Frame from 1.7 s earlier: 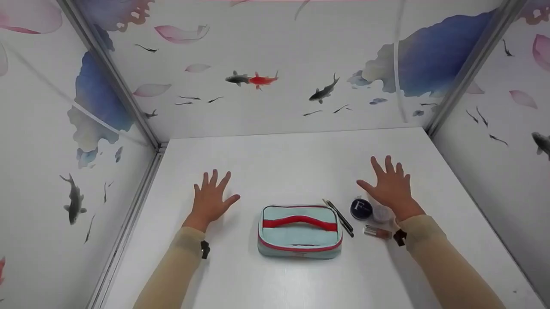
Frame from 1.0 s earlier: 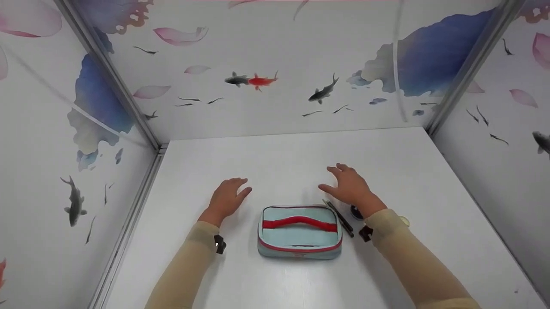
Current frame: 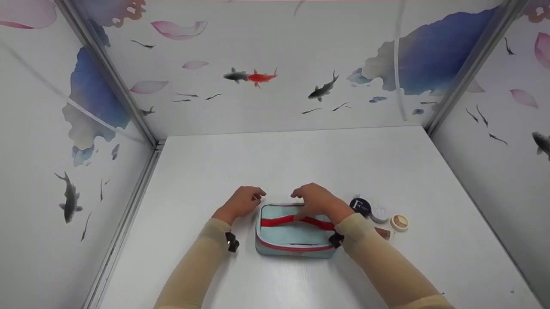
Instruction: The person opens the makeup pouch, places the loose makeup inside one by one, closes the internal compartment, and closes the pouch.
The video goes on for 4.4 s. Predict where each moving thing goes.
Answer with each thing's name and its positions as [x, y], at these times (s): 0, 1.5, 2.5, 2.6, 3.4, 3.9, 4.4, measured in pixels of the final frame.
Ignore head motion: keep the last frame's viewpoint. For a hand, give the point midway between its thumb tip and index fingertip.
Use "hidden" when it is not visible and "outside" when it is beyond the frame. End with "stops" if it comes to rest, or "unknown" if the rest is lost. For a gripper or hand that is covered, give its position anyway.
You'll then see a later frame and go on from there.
left hand: [267, 198] [273, 207] [265, 201] [265, 201] [261, 204] [260, 207] [259, 210]

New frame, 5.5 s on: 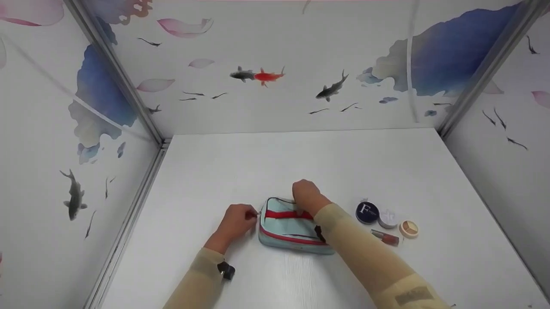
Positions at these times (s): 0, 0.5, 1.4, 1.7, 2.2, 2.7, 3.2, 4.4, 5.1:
left hand: [262, 217] [262, 219] [261, 222] [261, 223] [260, 225] [260, 228] [261, 231] [263, 234] [267, 238]

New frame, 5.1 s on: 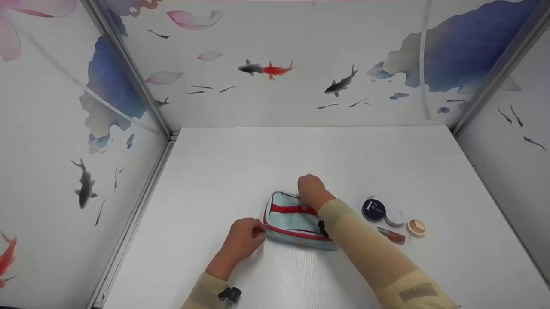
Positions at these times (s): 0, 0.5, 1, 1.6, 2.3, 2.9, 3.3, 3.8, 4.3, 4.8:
left hand: [271, 232] [272, 233] [275, 235] [278, 238] [282, 241] [285, 244] [287, 245] [289, 247] [294, 248] [299, 248]

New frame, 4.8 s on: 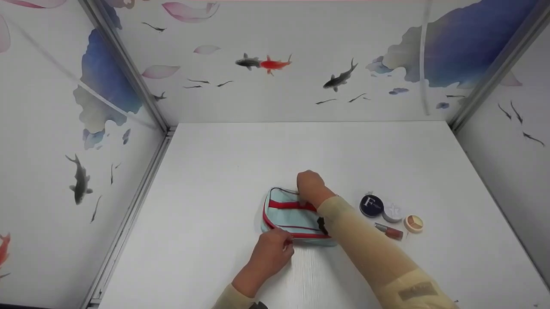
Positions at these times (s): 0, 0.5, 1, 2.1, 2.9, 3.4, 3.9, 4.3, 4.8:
left hand: [296, 244] [300, 245] [300, 246] [305, 247] [312, 250] [318, 250] [314, 246] [292, 219] [306, 190]
right hand: [306, 198] [306, 197] [306, 197] [306, 198] [305, 197] [306, 198] [305, 198] [305, 195] [317, 195]

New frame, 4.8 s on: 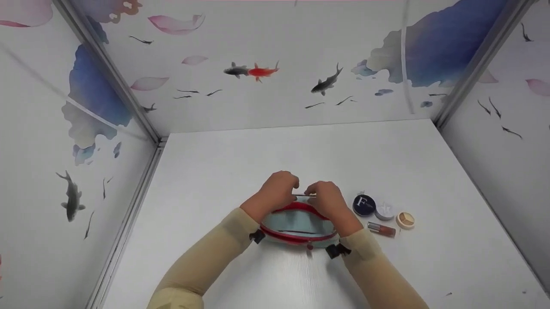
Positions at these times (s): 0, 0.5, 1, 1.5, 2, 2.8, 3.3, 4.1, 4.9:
right hand: [311, 198] [322, 211] [326, 226] [319, 241] [314, 244] [314, 245] [315, 244] [320, 244] [327, 244]

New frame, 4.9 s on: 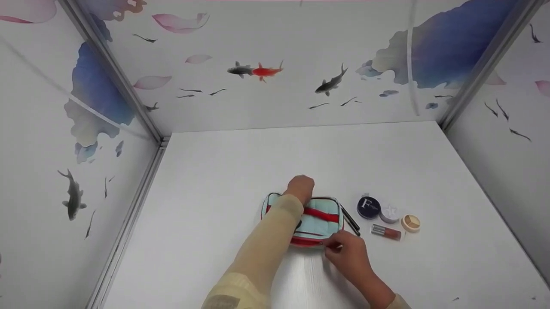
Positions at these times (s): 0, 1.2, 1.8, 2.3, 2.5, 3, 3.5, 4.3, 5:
right hand: [331, 247] [340, 246] [343, 245] [347, 243] [348, 242] [352, 238] [348, 239] [351, 236] [350, 231]

